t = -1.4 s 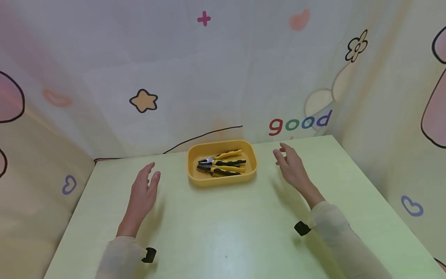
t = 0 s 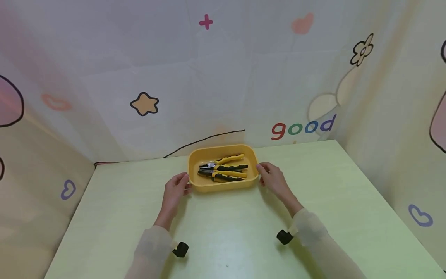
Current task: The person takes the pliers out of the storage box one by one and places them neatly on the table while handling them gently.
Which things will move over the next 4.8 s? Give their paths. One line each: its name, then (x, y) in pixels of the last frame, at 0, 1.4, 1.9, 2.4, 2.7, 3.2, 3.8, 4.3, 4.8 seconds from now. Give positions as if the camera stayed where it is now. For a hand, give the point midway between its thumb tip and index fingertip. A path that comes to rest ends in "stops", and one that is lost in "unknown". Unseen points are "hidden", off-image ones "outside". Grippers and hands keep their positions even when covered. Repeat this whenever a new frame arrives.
yellow plastic storage box: (224, 168) (224, 168) (224, 169) (223, 169) (223, 170) (223, 173) (224, 177) (224, 182) (224, 185)
yellow and black combination pliers: (222, 164) (222, 164) (222, 164) (222, 164) (222, 166) (223, 169) (222, 174) (223, 177) (223, 180)
left hand: (192, 172) (196, 172) (196, 170) (196, 171) (195, 173) (195, 176) (194, 180) (195, 185) (195, 189)
right hand: (257, 164) (255, 167) (256, 167) (255, 168) (256, 169) (256, 172) (257, 177) (258, 181) (259, 184)

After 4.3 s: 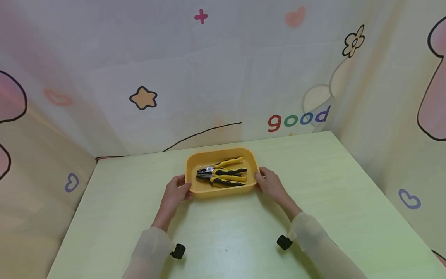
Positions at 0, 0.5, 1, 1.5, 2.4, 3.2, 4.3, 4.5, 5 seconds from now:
yellow plastic storage box: (222, 173) (222, 176) (222, 179) (223, 182) (223, 189) (224, 194) (225, 202) (225, 205) (226, 208)
yellow and black combination pliers: (221, 168) (221, 171) (221, 174) (221, 177) (222, 183) (222, 187) (223, 195) (223, 198) (223, 201)
left hand: (194, 177) (194, 180) (194, 184) (193, 189) (192, 194) (192, 200) (193, 208) (192, 210) (192, 214)
right hand: (255, 172) (256, 175) (257, 178) (258, 182) (260, 191) (262, 197) (265, 206) (265, 208) (265, 212)

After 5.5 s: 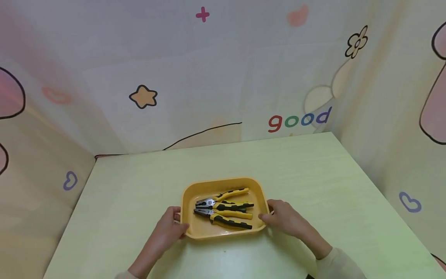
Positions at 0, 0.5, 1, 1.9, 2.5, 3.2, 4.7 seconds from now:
right hand: (260, 209) (262, 200) (253, 194) (237, 194) (233, 194) (232, 194) (231, 199)

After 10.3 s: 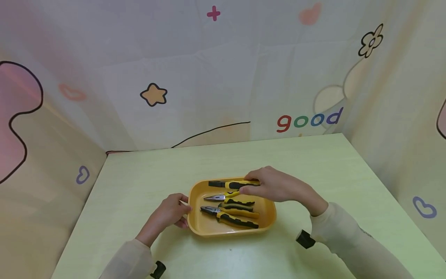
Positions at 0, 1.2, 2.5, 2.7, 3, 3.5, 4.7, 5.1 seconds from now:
yellow and black combination pliers: (237, 185) (249, 170) (258, 155) (258, 155) (259, 155) (260, 156) (259, 159) (258, 162)
right hand: (243, 184) (255, 174) (266, 160) (266, 160) (267, 160) (267, 161) (266, 162) (264, 165)

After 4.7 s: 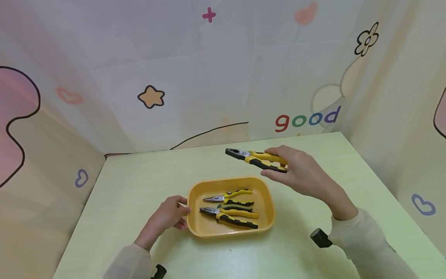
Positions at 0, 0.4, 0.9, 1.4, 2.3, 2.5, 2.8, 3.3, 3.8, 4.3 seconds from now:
yellow and black combination pliers: (257, 159) (256, 162) (254, 164) (257, 163) (270, 161) (274, 159) (281, 158) (292, 157) (307, 155) (319, 156)
right hand: (264, 162) (262, 165) (259, 167) (262, 166) (273, 163) (276, 162) (284, 162) (294, 161) (308, 160) (318, 161)

